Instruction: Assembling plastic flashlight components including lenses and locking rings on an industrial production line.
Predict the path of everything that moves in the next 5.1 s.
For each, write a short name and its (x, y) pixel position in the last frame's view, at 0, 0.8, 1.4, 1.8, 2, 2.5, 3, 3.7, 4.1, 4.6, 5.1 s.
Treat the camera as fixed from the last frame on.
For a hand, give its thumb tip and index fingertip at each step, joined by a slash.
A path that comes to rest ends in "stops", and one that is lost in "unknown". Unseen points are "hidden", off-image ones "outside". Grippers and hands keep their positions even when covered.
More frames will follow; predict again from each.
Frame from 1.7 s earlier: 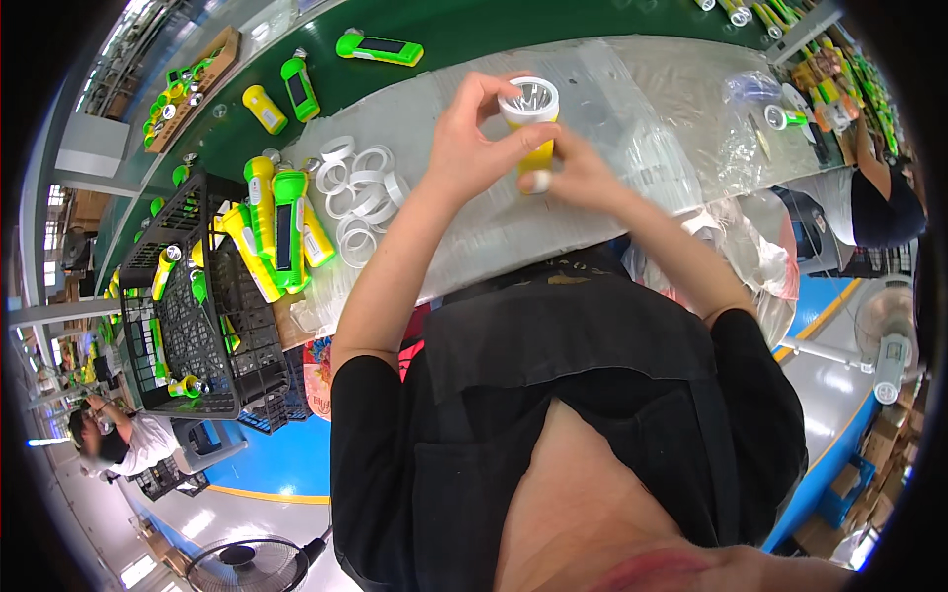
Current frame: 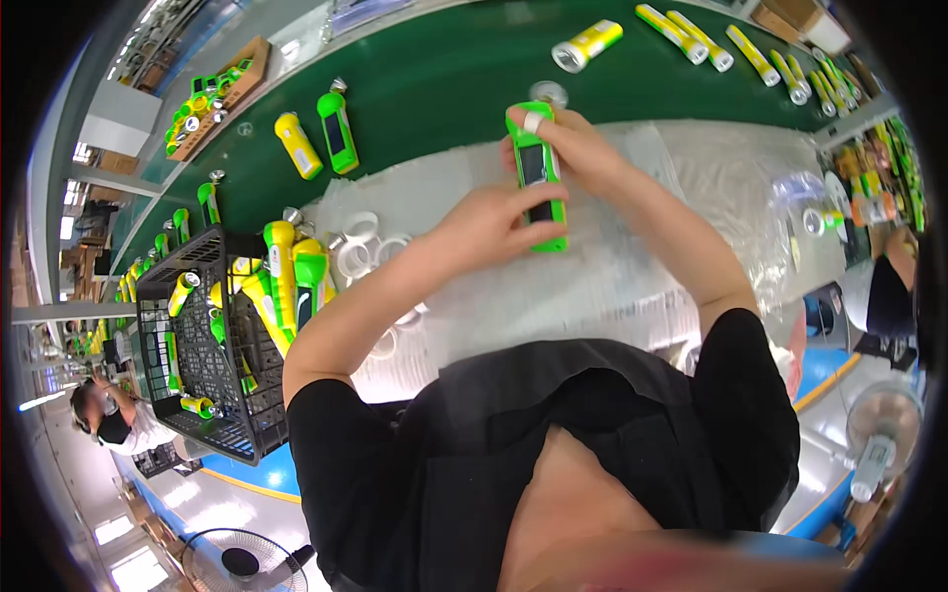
green and yellow solar flashlight: (538, 175) (597, 373) (650, 344) (598, 360) (563, 368) (539, 280) (545, 284) (565, 292) (570, 291) (569, 277) (570, 289)
white locking ring: hidden hidden hidden hidden hidden hidden (523, 224) (578, 231) (588, 226) (587, 206) (590, 234)
left hand: (554, 216)/(552, 187) (603, 311)/(624, 287) (622, 225)/(624, 190) (574, 313)/(601, 276) (544, 316)/(569, 288) (428, 304)/(437, 272) (532, 271)/(525, 236) (590, 267)/(572, 226) (599, 257)/(580, 217) (596, 257)/(581, 221) (601, 260)/(587, 227)
right hand: (522, 108)/(514, 123) (583, 302)/(562, 273) (674, 282)/(643, 255) (586, 308)/(565, 286) (550, 311)/(530, 291) (534, 233)/(519, 206) (532, 238)/(517, 202) (594, 274)/(597, 225) (587, 285)/(603, 211) (588, 235)/(619, 193) (591, 293)/(599, 224)

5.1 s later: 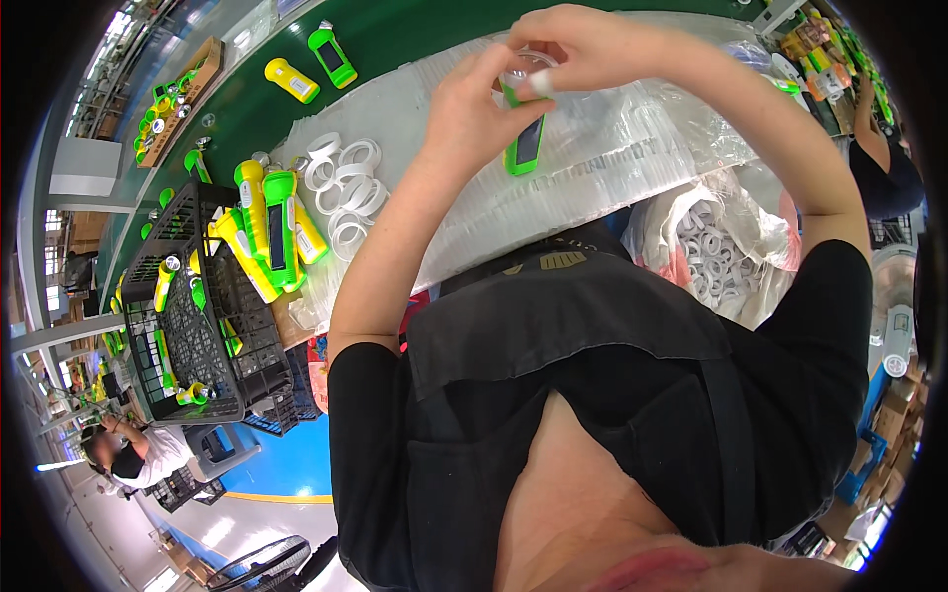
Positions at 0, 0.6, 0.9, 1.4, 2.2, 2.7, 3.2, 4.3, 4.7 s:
green and yellow solar flashlight: (524, 127) (560, 178) (465, 18) outside stops
green and yellow solar flashlight: (332, 56) (332, 56) (332, 56) (401, 13) (542, 189) (645, 149) (623, 153) (473, 127) (481, 140)
white locking ring: (527, 71) (628, 137) outside outside stops
white locking ring: hidden hidden hidden hidden hidden hidden hidden (342, 226) (438, 90)
left hand: (548, 99)/(524, 67) (539, 182)/(550, 89) (437, 35)/outside (423, 47)/(387, 11) (539, 151)/(556, 121) (581, 87)/(567, 49) (578, 98)/(585, 67) (369, 228)/(342, 188) (458, 128)/(437, 100)
right hand: (539, 107)/(532, 57) (568, 74)/(540, 37) outside outside/(452, 8) (516, 153)/(489, 158) (644, 105)/(614, 95) (614, 106)/(580, 103) (456, 98)/(437, 82) (453, 110)/(434, 89)

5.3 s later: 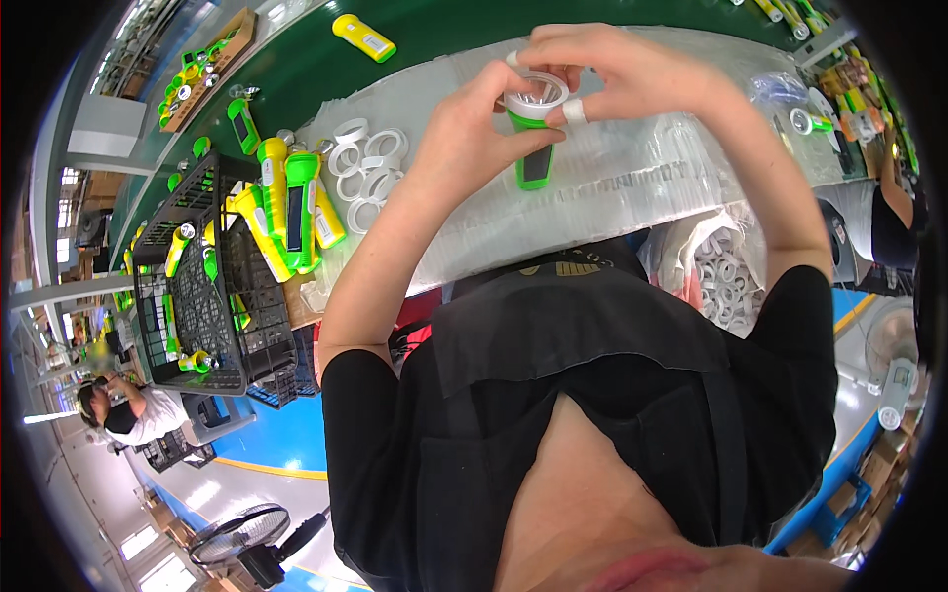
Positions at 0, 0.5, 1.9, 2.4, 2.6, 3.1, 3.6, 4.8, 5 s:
green and yellow solar flashlight: (533, 142) (535, 144) (528, 135) outside stops
white locking ring: (535, 93) (535, 82) (558, 43) outside stops
clear plastic bag of lenses: (772, 96) (772, 96) (772, 96) (760, 108) (758, 105) (769, 102) (760, 91) (751, 80) (757, 83)
left hand: (551, 140)/(529, 93) (557, 123)/(530, 84) (517, 61)/(559, 54) (644, 0)/outside (754, 67)/(756, 33) (773, 74)/(768, 69) (741, 47)/(740, 55) (737, 52)/(729, 49) (735, 56)/(732, 53)
right hand: (559, 107)/(540, 72) (536, 102)/(558, 63) (568, 197)/(554, 178) (759, 106)/(783, 102) (749, 96)/(776, 93) (748, 92)/(783, 92) (745, 93)/(774, 87) stops

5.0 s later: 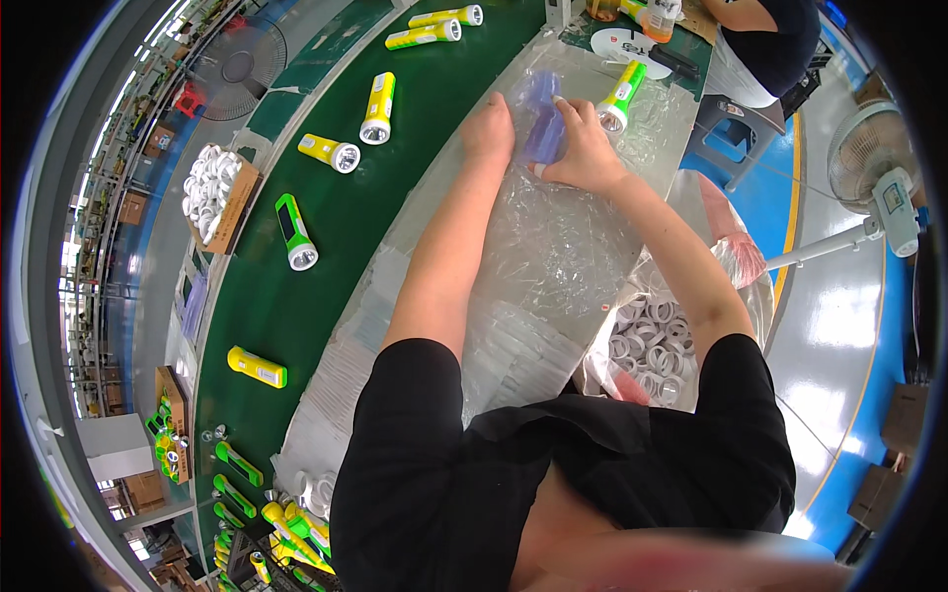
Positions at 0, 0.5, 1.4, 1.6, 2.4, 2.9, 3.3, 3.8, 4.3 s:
short yellow flashlight: (258, 367) (258, 367) (258, 367) (258, 367) (258, 367) (256, 351) (348, 462) (409, 560) (419, 532)
stack of clear bluish lenses: (545, 136) (533, 149) (382, 401) (365, 443) (379, 457) (370, 487) stops
left hand: (498, 109)/(494, 107) (512, 107)/(508, 99) (406, 402)/(341, 329) (430, 399)/(366, 366) (431, 410)/(376, 374) (301, 321)/(277, 316) (421, 467)/(398, 449) (366, 515)/(346, 501) (377, 467)/(349, 449)
right hand: (537, 163)/(558, 99) (545, 155)/(567, 97) (412, 365)/(399, 285) (397, 407)/(384, 332) (412, 356)/(404, 317) (371, 346)/(359, 324) (306, 393)/(315, 386) (400, 541)/(390, 514) (394, 484)/(385, 469)

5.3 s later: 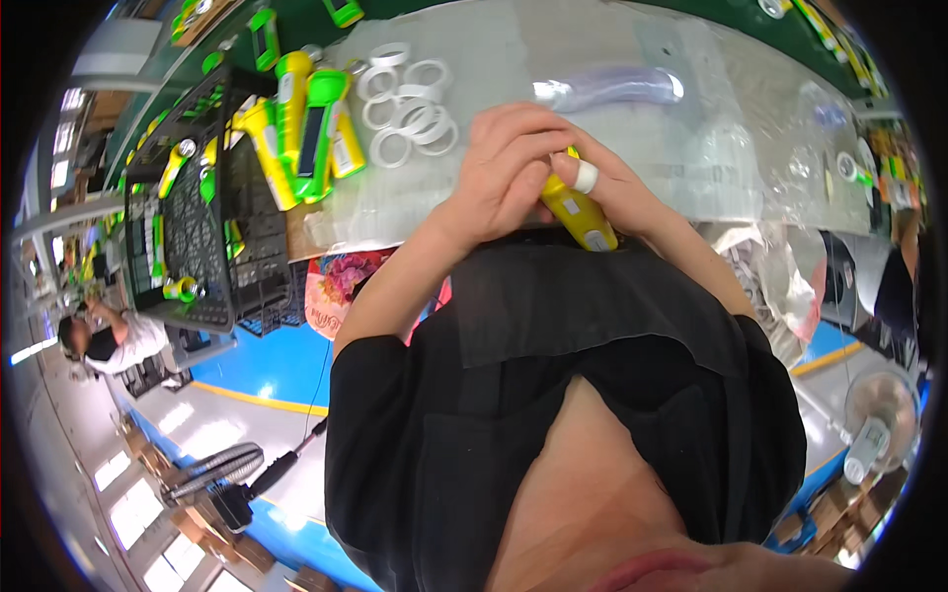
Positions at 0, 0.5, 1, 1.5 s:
short yellow flashlight: (576, 207) (555, 126) (559, 116) (565, 131)
white locking ring: (391, 147) (396, 153) (417, 177) (534, 79)
left hand: (544, 163)/(567, 137) (413, 160)/(399, 156) (439, 197)/(423, 177) (547, 127)/(537, 85)
right hand: (554, 156)/(527, 143) (563, 85)/(531, 57) (548, 87)/(535, 52) (550, 91)/(536, 49)

